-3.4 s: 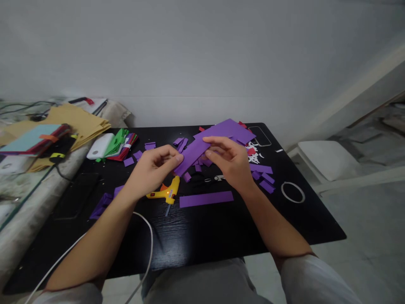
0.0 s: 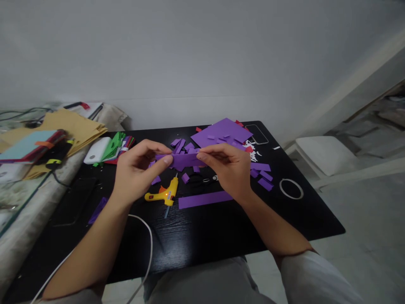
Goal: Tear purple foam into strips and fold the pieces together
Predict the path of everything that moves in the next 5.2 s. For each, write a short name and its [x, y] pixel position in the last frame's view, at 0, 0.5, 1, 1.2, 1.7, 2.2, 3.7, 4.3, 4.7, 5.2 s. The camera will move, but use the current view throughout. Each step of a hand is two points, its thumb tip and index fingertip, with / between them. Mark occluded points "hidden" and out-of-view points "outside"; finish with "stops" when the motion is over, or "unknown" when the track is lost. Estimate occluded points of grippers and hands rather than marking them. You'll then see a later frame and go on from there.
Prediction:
long creased purple foam strip: [185, 160] [184, 166] [186, 167] [186, 167] [188, 162] [191, 154] [189, 150] [184, 172] [192, 178] [192, 180]
left hand: [172, 158]/[172, 152] [179, 164]/[183, 158] [179, 166]/[187, 162] [179, 167]/[186, 163] [179, 164]/[180, 157] [174, 156]/[169, 153] [174, 151]/[171, 154] [178, 160]/[177, 162] [184, 166]/[183, 170] [177, 166]/[177, 170]
right hand: [196, 155]/[199, 152] [190, 162]/[197, 154] [192, 162]/[197, 157] [190, 163]/[195, 155] [196, 156]/[197, 153] [207, 147]/[207, 145] [206, 143]/[207, 143] [186, 176]/[186, 165] [188, 165]/[189, 168] [191, 163]/[192, 166]

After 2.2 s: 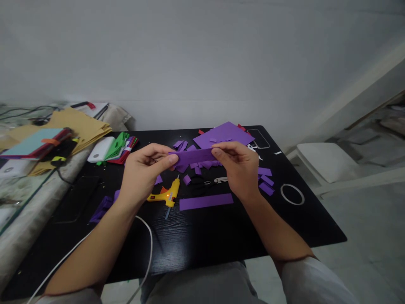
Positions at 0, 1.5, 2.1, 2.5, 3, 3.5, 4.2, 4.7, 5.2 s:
long creased purple foam strip: [195, 156] [193, 152] [188, 173] [195, 180] [195, 181] [192, 179] [189, 183] [187, 193] [188, 192]
left hand: [178, 157]/[174, 154] [178, 152]/[176, 155] [182, 161]/[181, 163] [188, 168]/[187, 171] [181, 168]/[180, 171] [186, 166]/[186, 168] [184, 168]/[182, 172] [185, 177]/[186, 181] [188, 177]/[187, 181]
right hand: [211, 149]/[212, 147] [210, 146]/[211, 145] [190, 177]/[189, 166] [192, 167]/[193, 169] [195, 165]/[196, 168] [191, 165]/[193, 165] [199, 163]/[201, 163] [195, 179]/[198, 179] [192, 179]/[194, 179]

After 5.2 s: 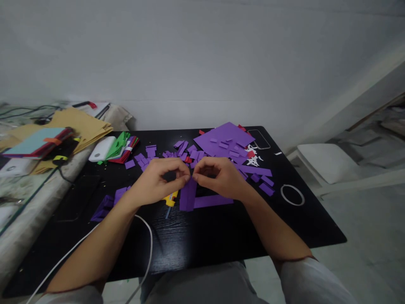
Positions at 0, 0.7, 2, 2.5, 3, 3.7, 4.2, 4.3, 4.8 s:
long creased purple foam strip: [188, 192] [186, 188] [190, 167] [192, 163] [187, 180] [190, 177] [189, 175] [188, 174] [186, 173]
left hand: [188, 177]/[187, 181] [184, 171]/[183, 174] [190, 167]/[185, 170] [188, 165]/[187, 168] [184, 163]/[186, 163] [191, 162]/[186, 165] [187, 159]/[189, 161] [187, 159]/[189, 159] [186, 158]/[185, 157]
right hand: [192, 179]/[195, 179] [194, 179]/[186, 172] [191, 168]/[195, 163] [190, 166]/[195, 165] [198, 163]/[195, 163] [195, 163]/[194, 159] [199, 164]/[194, 159] [197, 164]/[194, 160] [196, 162]/[196, 157]

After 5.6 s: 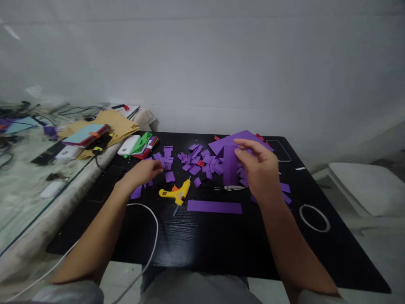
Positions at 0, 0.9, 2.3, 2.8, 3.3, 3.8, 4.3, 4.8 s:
long creased purple foam strip: [230, 162] [237, 154] [218, 168] [228, 184] [217, 189] [205, 190] stops
ridged folded purple foam piece: [135, 193] [136, 185] [130, 188] [127, 188] stops
left hand: [162, 170]/[164, 172] [139, 190]/[138, 183] [124, 186]/[128, 180] [162, 170]/[162, 165] [174, 167]/[176, 168] [200, 189]/[202, 187] [198, 187]/[199, 186] [201, 191]/[200, 186]
right hand: [234, 149]/[234, 142] [241, 152]/[247, 146] [230, 154]/[230, 152] [225, 179]/[228, 172] [219, 186]/[219, 177] [209, 192]/[212, 186] [208, 192]/[211, 186] [207, 196]/[209, 183]

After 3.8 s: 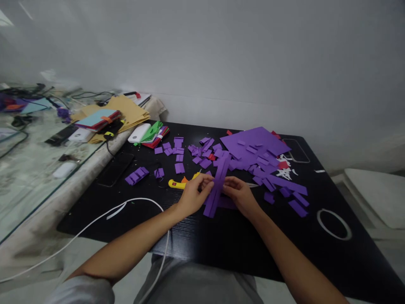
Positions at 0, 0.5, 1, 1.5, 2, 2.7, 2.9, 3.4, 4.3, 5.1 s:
long creased purple foam strip: [217, 184] [217, 184] [216, 185] [217, 184] [216, 182] [228, 150] [225, 158] [229, 161] stops
left hand: [212, 183]/[213, 181] [210, 180]/[210, 179] [213, 185]/[212, 179] [213, 185]/[214, 176] [213, 186]/[214, 185] [224, 141]/[225, 126] [222, 149]/[223, 137] [228, 162]/[234, 147] [231, 169]/[238, 157] [223, 160]/[232, 152]
right hand: [221, 186]/[223, 181] [221, 187]/[223, 180] [219, 190]/[221, 177] [220, 188]/[221, 179] [218, 189]/[221, 186] [238, 140]/[240, 138] [235, 157]/[238, 149] [236, 169]/[248, 160] [237, 169]/[244, 160] [236, 161]/[237, 156]

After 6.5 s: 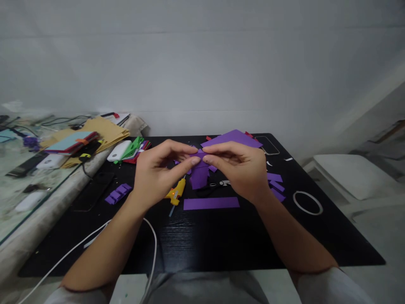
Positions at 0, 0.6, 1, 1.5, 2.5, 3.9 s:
left hand: [199, 159]/[194, 150] [198, 159]/[197, 150] [195, 156]/[194, 159] [190, 151]/[191, 157] [191, 149]/[189, 153] [191, 149]/[190, 153]
right hand: [202, 157]/[203, 150] [202, 159]/[202, 151] [201, 160]/[202, 152] [205, 164]/[197, 154] [206, 166]/[193, 159] [191, 167]/[196, 163]

